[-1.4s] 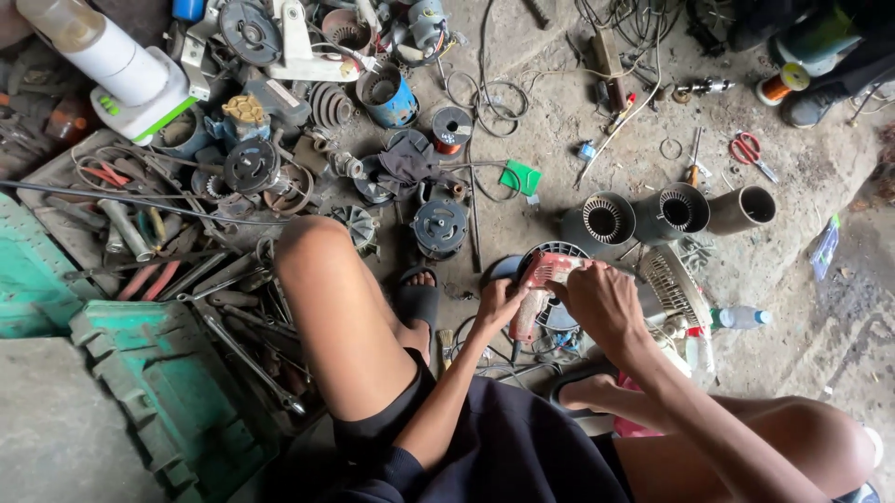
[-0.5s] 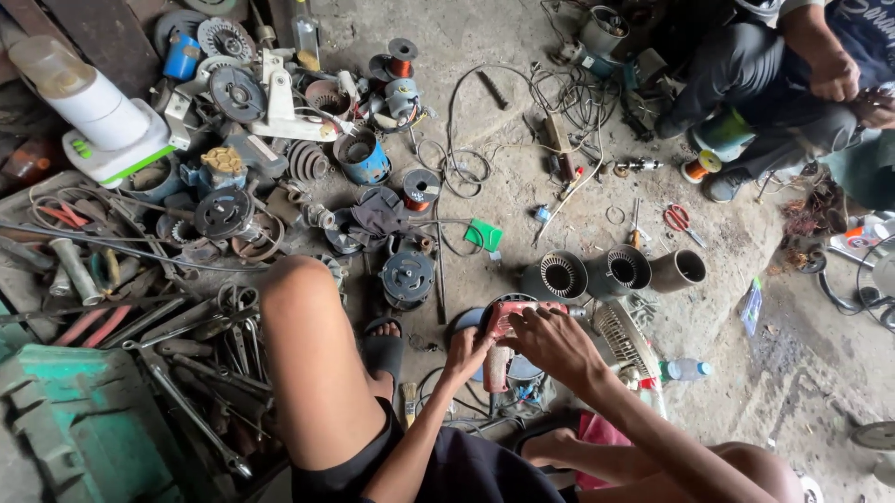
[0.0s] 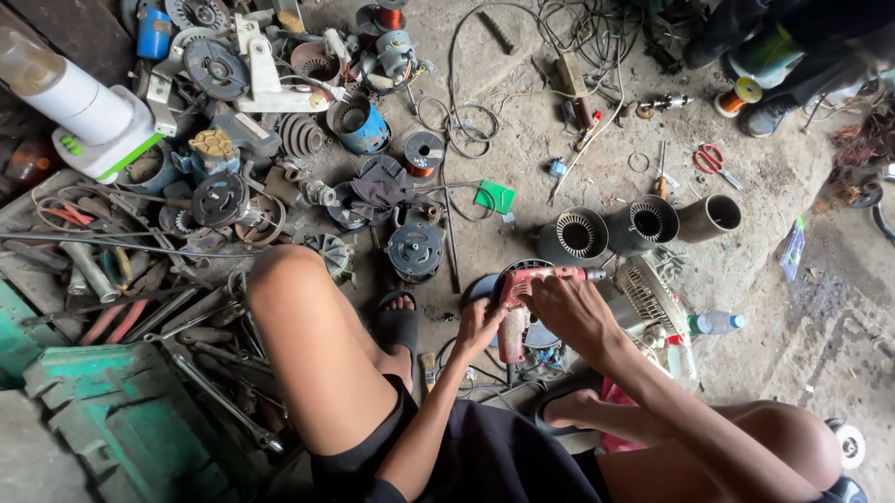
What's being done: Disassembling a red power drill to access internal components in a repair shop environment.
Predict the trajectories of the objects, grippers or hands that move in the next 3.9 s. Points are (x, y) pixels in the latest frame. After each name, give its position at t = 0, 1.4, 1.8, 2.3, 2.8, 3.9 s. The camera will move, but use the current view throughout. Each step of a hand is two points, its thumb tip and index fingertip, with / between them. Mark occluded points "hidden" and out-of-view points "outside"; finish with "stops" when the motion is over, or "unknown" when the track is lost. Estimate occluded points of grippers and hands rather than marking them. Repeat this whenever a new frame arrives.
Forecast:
right hand: (528, 296)/(543, 294) (523, 301)/(536, 279) (532, 294)/(534, 284) (535, 311)/(519, 285) (543, 305)/(525, 292) (545, 300)/(538, 284)

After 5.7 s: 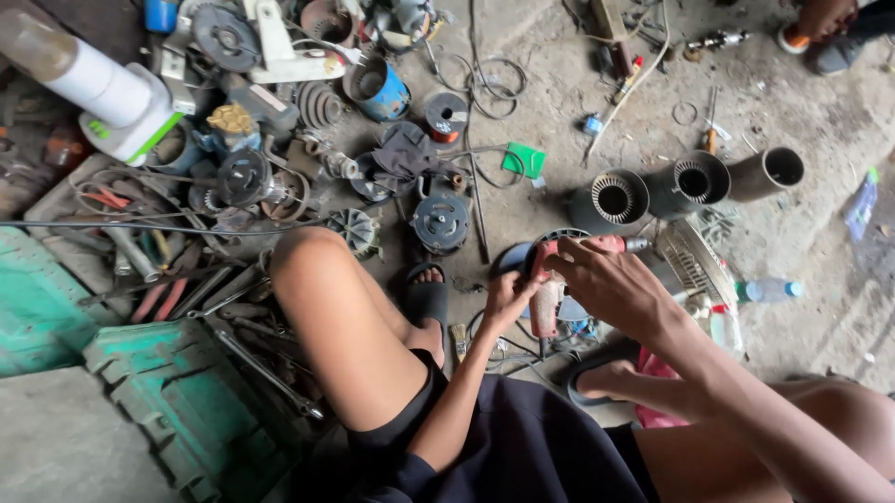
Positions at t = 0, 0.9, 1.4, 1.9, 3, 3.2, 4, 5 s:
right hand: (568, 279)/(553, 257) (568, 279)/(560, 263) (563, 282)/(564, 257) (567, 289)/(551, 264) (566, 276)/(564, 249) (583, 266)/(574, 251) (589, 286)/(584, 272) (566, 271)/(581, 255)

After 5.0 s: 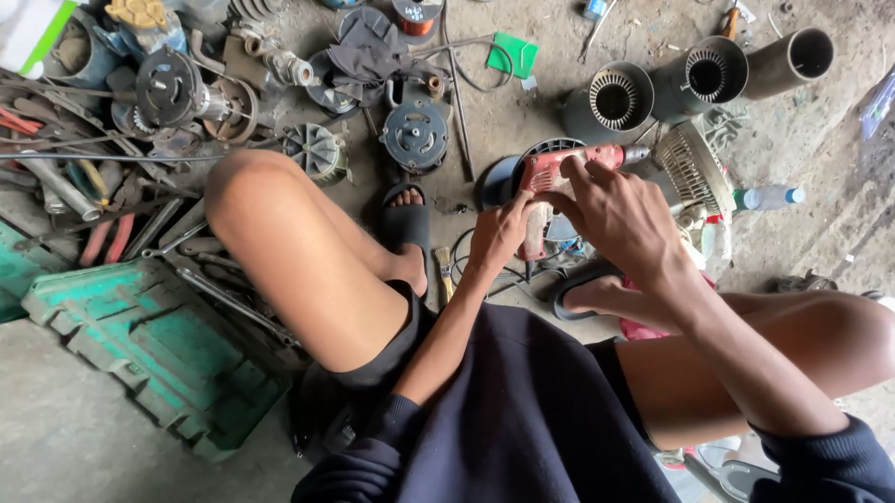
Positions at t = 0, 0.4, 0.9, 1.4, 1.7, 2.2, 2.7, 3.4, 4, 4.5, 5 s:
red power drill: (547, 176) (540, 178) (542, 171) (543, 175) (532, 177) (529, 178) (539, 173) (534, 181) (538, 175) (554, 186) (557, 170)
clear-handled screwdriver: hidden hidden hidden hidden hidden hidden hidden hidden hidden (615, 206) (602, 246)
left hand: (534, 207)/(532, 201) (534, 210)/(529, 207) (536, 207)/(529, 205) (534, 209)/(532, 203) (525, 209)/(522, 195) (520, 207)/(524, 190) (520, 206)/(521, 197) (523, 210)/(527, 204) (523, 207)/(528, 204) (521, 210)/(524, 200) (535, 229)/(496, 243)
right hand: (554, 194)/(572, 174) (550, 200)/(556, 184) (552, 198)/(549, 189) (555, 180)/(569, 159) (537, 191)/(553, 160) (548, 203)/(546, 193) (554, 204)/(546, 194) (545, 215)/(538, 180) (565, 225)/(547, 194) (630, 221)/(611, 199) (613, 269)/(618, 239)

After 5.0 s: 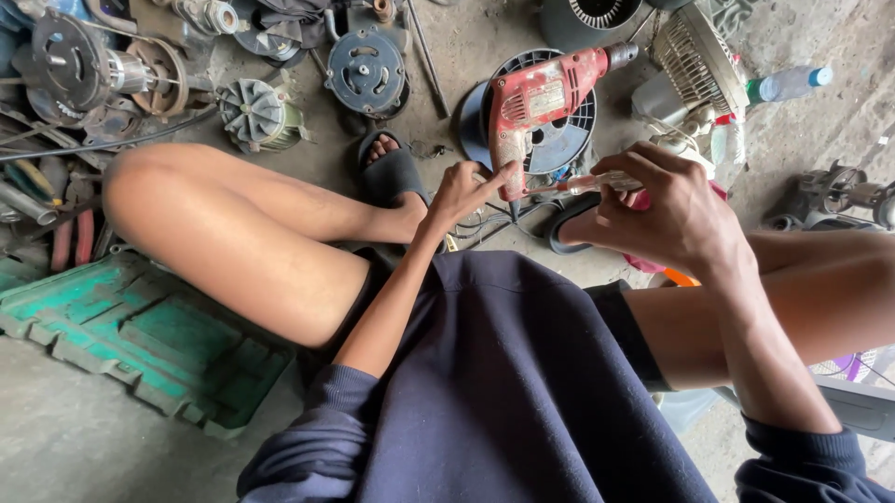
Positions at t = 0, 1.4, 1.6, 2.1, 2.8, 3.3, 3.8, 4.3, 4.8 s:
clear-handled screwdriver: (580, 184) (554, 202) (537, 204) (536, 203) (537, 201) (537, 198) (532, 198) (531, 190) (531, 202)
left hand: (515, 173)/(476, 194) (521, 170)/(506, 199) stops
right hand: (594, 209)/(597, 174) (553, 214)/(589, 208) (546, 225)/(557, 214) (542, 248)/(542, 210) (542, 248)/(550, 206) (539, 227)/(551, 188) (550, 231)/(545, 193) (552, 215)/(544, 183) (549, 219)/(542, 194)

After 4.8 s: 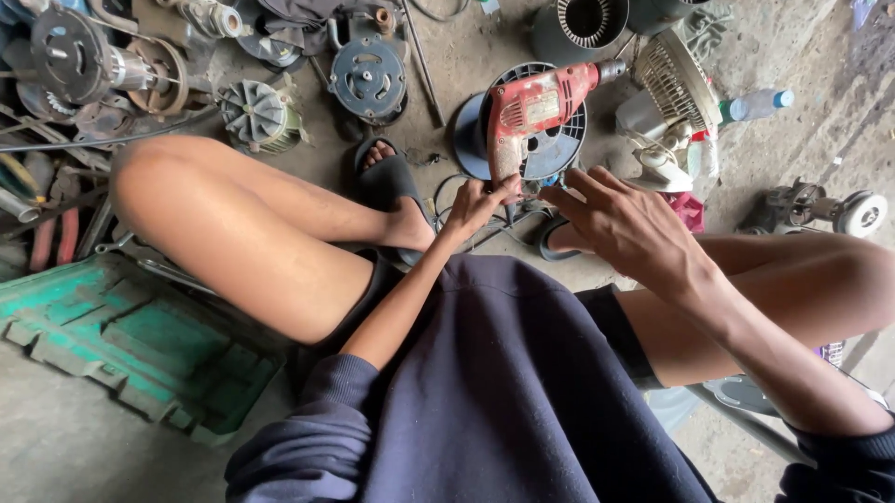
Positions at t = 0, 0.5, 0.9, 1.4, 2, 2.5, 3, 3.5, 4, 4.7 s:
clear-handled screwdriver: (543, 197) (555, 196) (552, 196) (543, 193) (556, 199) (544, 197) (548, 205) (553, 198) (561, 195) (574, 198)
right hand: (561, 213)/(553, 190) (560, 210)/(570, 180) (553, 217)/(571, 186) (543, 232)/(538, 200) (550, 219)/(567, 157) (551, 213)/(553, 199) (568, 238)/(546, 209) (554, 214)/(559, 174) (566, 217)/(553, 199) (571, 219)/(565, 205)

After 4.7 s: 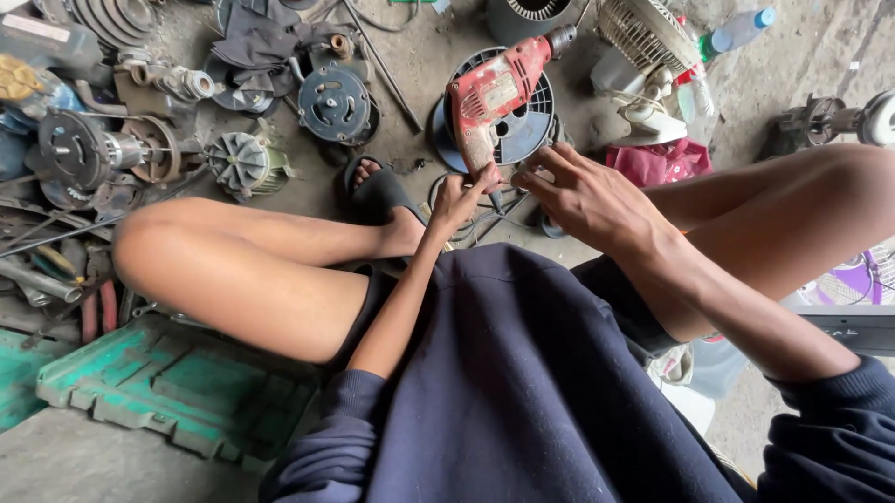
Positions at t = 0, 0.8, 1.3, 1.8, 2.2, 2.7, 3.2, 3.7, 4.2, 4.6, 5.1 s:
clear-handled screwdriver: (536, 173) (542, 179) (541, 147) (518, 180) (519, 175) (521, 177) (497, 183) (524, 98) (513, 102) (512, 104) (493, 138)
left hand: (493, 166)/(484, 188) (457, 153)/(457, 178) (457, 153)/(463, 178) (468, 155)/(471, 174) (469, 155)/(470, 173) (416, 147)/(453, 171) (425, 151)/(459, 189) (417, 151)/(444, 174) stops
right hand: (537, 194)/(528, 182) (544, 186)/(541, 173) (503, 149)/(521, 148) (503, 195)/(507, 183) (503, 190)/(507, 179) (500, 193)/(509, 181) (470, 192)/(466, 169) (529, 74)/(528, 79) (511, 81)/(514, 85) (506, 85)/(509, 87) (471, 139)/(480, 118)

